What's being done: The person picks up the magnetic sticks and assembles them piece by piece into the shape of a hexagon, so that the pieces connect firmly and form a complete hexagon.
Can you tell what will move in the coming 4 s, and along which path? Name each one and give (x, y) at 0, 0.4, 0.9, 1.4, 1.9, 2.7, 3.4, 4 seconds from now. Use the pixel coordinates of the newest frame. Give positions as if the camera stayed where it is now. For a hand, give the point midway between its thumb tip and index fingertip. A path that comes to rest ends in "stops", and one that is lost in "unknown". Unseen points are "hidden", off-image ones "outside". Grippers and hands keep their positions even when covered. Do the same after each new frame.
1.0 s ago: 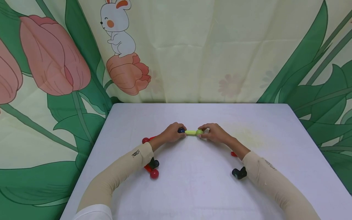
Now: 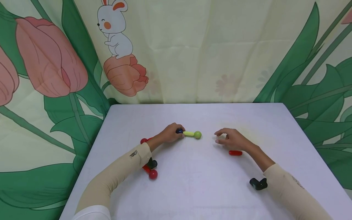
red magnetic stick: (235, 153) (235, 153) (235, 152) (229, 149) (216, 138) (207, 137) (206, 139) (207, 142)
chain of magnetic sticks and balls: (179, 131) (179, 131) (179, 131) (180, 131) (180, 131) (180, 132) (179, 133) (162, 137)
left hand: (186, 134) (187, 134) (186, 134) (186, 135) (186, 135) (186, 135) (186, 135) (161, 133)
right hand: (218, 139) (234, 151) (236, 154) (228, 152) (216, 141) (206, 140) (205, 140) (201, 137)

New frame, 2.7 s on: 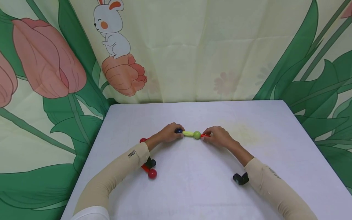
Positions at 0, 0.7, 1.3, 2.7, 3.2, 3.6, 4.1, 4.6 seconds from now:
green magnetic ball: (197, 135) (197, 135) (196, 135) (202, 137) (202, 139) (198, 141) (194, 144) (194, 144)
red magnetic stick: (206, 136) (205, 137) (206, 140) (208, 146) (207, 147) (200, 151) (190, 153) (190, 153)
chain of magnetic sticks and balls: (179, 131) (179, 131) (161, 136) (162, 134) (161, 134) (162, 133) (167, 130) (167, 130)
left hand: (186, 134) (186, 134) (160, 132) (156, 136) (151, 148) (153, 151) (159, 146) (159, 151)
right hand: (205, 138) (205, 138) (200, 135) (206, 137) (206, 139) (201, 142) (199, 144) (195, 146)

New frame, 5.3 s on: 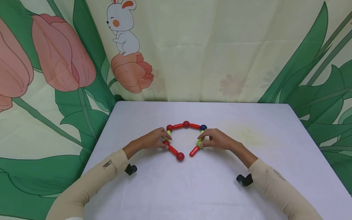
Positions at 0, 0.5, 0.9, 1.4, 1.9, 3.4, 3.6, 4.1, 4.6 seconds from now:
left hand: (171, 145) (172, 149) (174, 151) (175, 149) (175, 145) (174, 132) stops
right hand: (201, 144) (197, 152) (197, 152) (195, 149) (195, 149) (207, 134) stops

